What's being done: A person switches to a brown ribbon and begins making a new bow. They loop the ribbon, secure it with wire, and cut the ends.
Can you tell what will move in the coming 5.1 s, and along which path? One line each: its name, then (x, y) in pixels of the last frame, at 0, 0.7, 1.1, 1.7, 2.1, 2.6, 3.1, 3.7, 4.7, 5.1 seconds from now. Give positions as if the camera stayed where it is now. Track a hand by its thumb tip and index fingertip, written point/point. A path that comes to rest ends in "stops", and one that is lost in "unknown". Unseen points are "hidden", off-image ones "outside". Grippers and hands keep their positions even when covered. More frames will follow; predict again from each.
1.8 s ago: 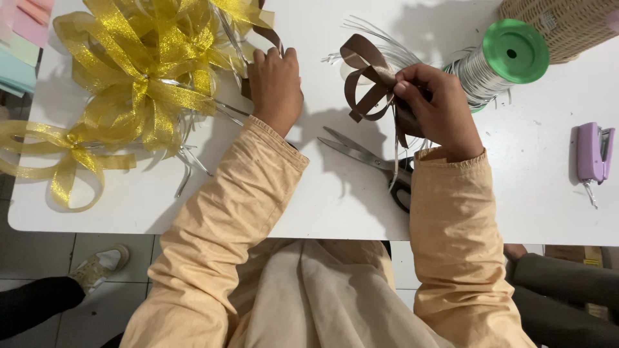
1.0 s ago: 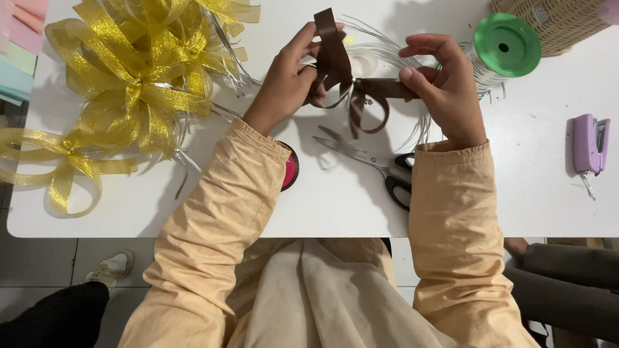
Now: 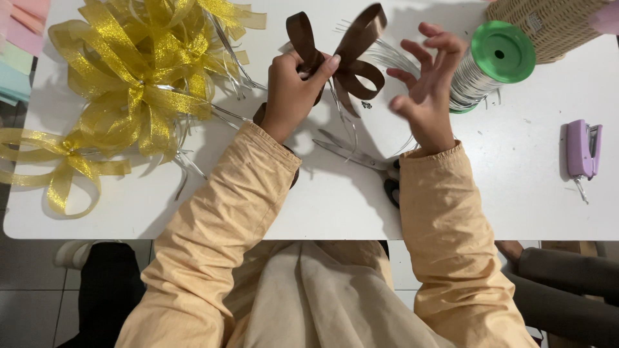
brown ribbon bow with silver wire: (337, 64) (337, 59) (355, 64) (345, 67) (340, 61) (333, 54) (307, 30) (326, 43) (288, 10) (273, 23)
length of brown satin ribbon: (260, 113) (260, 113) (260, 113) (260, 113) (260, 113) (260, 113) (260, 113) (260, 113) (121, 46) (154, 9)
left hand: (338, 60)/(333, 69) (329, 46)/(306, 84) (347, 62)/(351, 71) (340, 63)/(335, 67) (337, 60)/(309, 77) (328, 53)/(306, 77) (302, 32)/(283, 67) (323, 46)/(305, 65) outside (178, 7)/outside
right hand: (394, 100)/(424, 43) (408, 58)/(379, 79) (373, 82)/(377, 87) (362, 96)/(365, 86) (364, 88)/(354, 104) (356, 91)/(354, 87) (353, 93)/(346, 94) (350, 99)/(351, 92) (330, 36)/(326, 36) (297, 53)/(301, 55)

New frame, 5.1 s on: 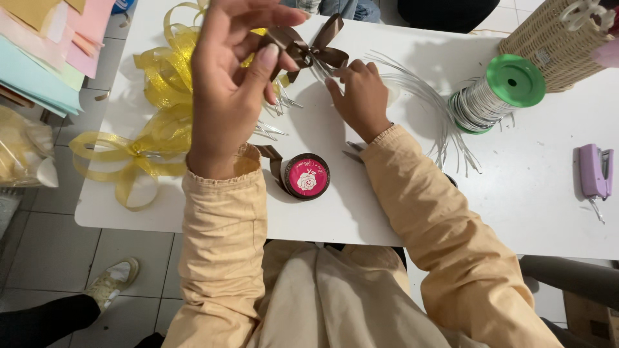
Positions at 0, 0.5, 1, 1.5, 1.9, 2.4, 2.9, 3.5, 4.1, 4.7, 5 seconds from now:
brown ribbon bow with silver wire: (313, 53) (338, 40) stops
length of brown satin ribbon: (280, 43) (391, 70) (414, 73) (400, 104) (373, 114) (374, 85) (394, 97) (383, 98) (396, 73) (380, 84) (337, 61)
left hand: (277, 41)/(273, 12) (398, 83)/(413, 43) (370, 99)/(366, 76) (357, 114)/(366, 81) (360, 106)/(375, 95) (342, 82)/(336, 70) (374, 104)/(388, 95) (341, 86)/(359, 74) (370, 107)/(389, 65) (379, 95)/(379, 59) (344, 71)/(328, 29)
right hand: (333, 78)/(335, 80) (426, 68)/(424, 56) (486, 60)/(478, 68) (495, 65)/(458, 84) (379, 122)/(381, 95) (409, 104)/(411, 90) (408, 92)/(409, 91) (399, 116)/(397, 113) (401, 102)/(411, 102) (389, 100)/(401, 101) (373, 122)/(378, 126)

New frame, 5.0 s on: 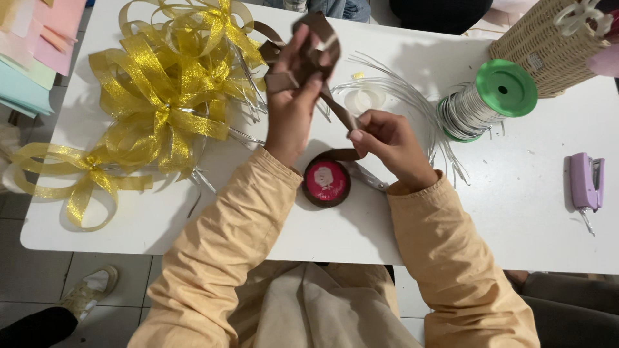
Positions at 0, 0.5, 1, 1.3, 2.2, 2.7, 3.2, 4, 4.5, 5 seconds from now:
length of brown satin ribbon: (311, 68) (282, 60) (361, 106) (359, 111) (368, 108) (374, 106) (369, 103) (372, 102) (374, 110) (403, 115)
left hand: (319, 78)/(300, 33) (292, 61)/(257, 17) (361, 122)/(347, 85) (353, 132)/(346, 67) (355, 117)/(359, 102) (383, 130)/(372, 91) (363, 113)/(349, 75) (367, 110)/(362, 103) (359, 114)/(361, 108) (376, 129)/(375, 127)
right hand: (351, 135)/(356, 139) (410, 136)/(376, 150) (369, 112)/(376, 108) (357, 125)/(367, 109) (374, 109)/(388, 99) (367, 107)/(390, 94) (374, 107)/(380, 100) (367, 110)/(380, 99) (424, 92)/(411, 105) (467, 87)/(465, 100)

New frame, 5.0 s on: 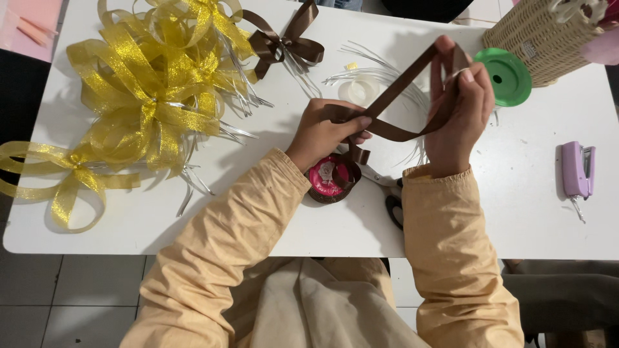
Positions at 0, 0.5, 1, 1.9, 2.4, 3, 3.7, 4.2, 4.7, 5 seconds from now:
length of brown satin ribbon: (397, 106) (410, 94) (362, 79) (353, 91) (354, 87) (374, 94) (382, 101) (357, 94) stops
left hand: (370, 121)/(369, 119) (370, 125)/(368, 126) (348, 97)/(345, 88) (358, 98)/(355, 92) (356, 96)/(355, 94) (351, 103)/(354, 94) (358, 108)/(355, 109) (361, 100)/(360, 96) (360, 100)/(357, 99) (358, 101)/(354, 99)
right hand: (461, 76)/(460, 90) (511, 84)/(500, 76) (389, 95)/(383, 96) (365, 103)/(373, 107) (359, 99)/(372, 101) (439, 80)/(431, 84) (480, 89)/(476, 85) (364, 104)/(377, 108) (365, 111)/(380, 95) (370, 107)/(385, 91)

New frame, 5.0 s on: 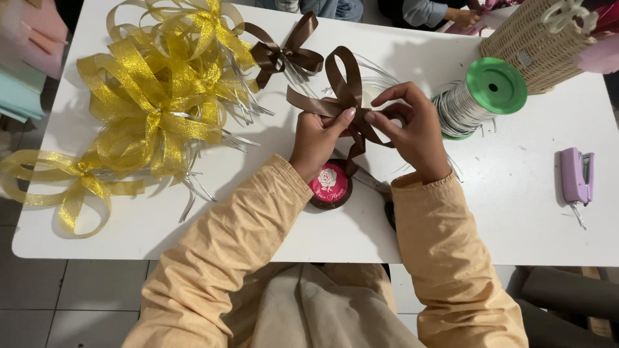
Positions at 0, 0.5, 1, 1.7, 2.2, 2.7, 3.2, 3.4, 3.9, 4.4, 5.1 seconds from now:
length of brown satin ribbon: (353, 104) (354, 106) (357, 107) (375, 110) (400, 118) (359, 107) (353, 105) (351, 101) (351, 103) (362, 109) (364, 110)
left hand: (356, 111)/(352, 108) (352, 108)/(349, 110) (354, 110)/(353, 114) (357, 116)/(356, 117) (367, 126)/(366, 132) (349, 107)/(355, 102) (350, 104)/(355, 104) (350, 99)/(351, 102) (346, 102)/(349, 112) (361, 114)/(359, 117) (364, 118)/(360, 123)
right hand: (367, 116)/(381, 101) (371, 109)/(383, 99) (366, 114)/(375, 104) (437, 93)/(440, 92) (489, 100)/(496, 94) (373, 113)/(387, 108) (373, 123)/(363, 106) (372, 127)/(357, 107) (374, 111)/(369, 102) (366, 113)/(376, 112) (373, 112)/(380, 112)

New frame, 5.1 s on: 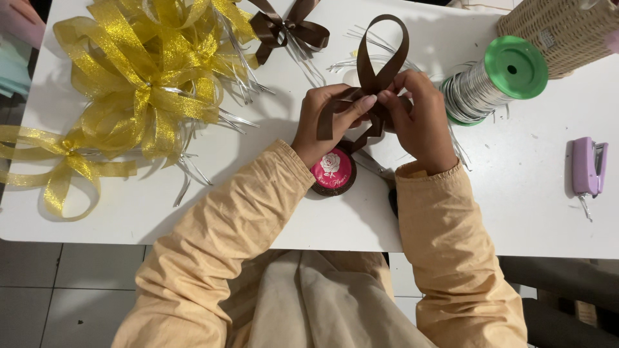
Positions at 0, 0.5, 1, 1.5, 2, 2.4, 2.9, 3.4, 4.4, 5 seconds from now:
length of brown satin ribbon: (373, 89) (353, 71) (320, 49) (327, 50) (341, 62) (299, 31) (276, 29) (315, 40) (264, 15) (354, 75)
left hand: (373, 98)/(369, 104) (349, 72)/(345, 83) (315, 53)/(316, 52) (320, 48)/(324, 60) (338, 60)/(336, 67) (293, 38)/(294, 38) (265, 26)/(266, 21) (308, 41)/(311, 54) (250, 16)/(256, 18) (351, 69)/(341, 74)
right hand: (382, 91)/(390, 92) (456, 63)/(443, 60) (337, 121)/(350, 104) (346, 119)/(351, 76) (336, 111)/(353, 78) (378, 120)/(387, 137) (613, 169)/outside (361, 140)/(372, 90) (361, 129)/(364, 122) (380, 109)/(384, 103)

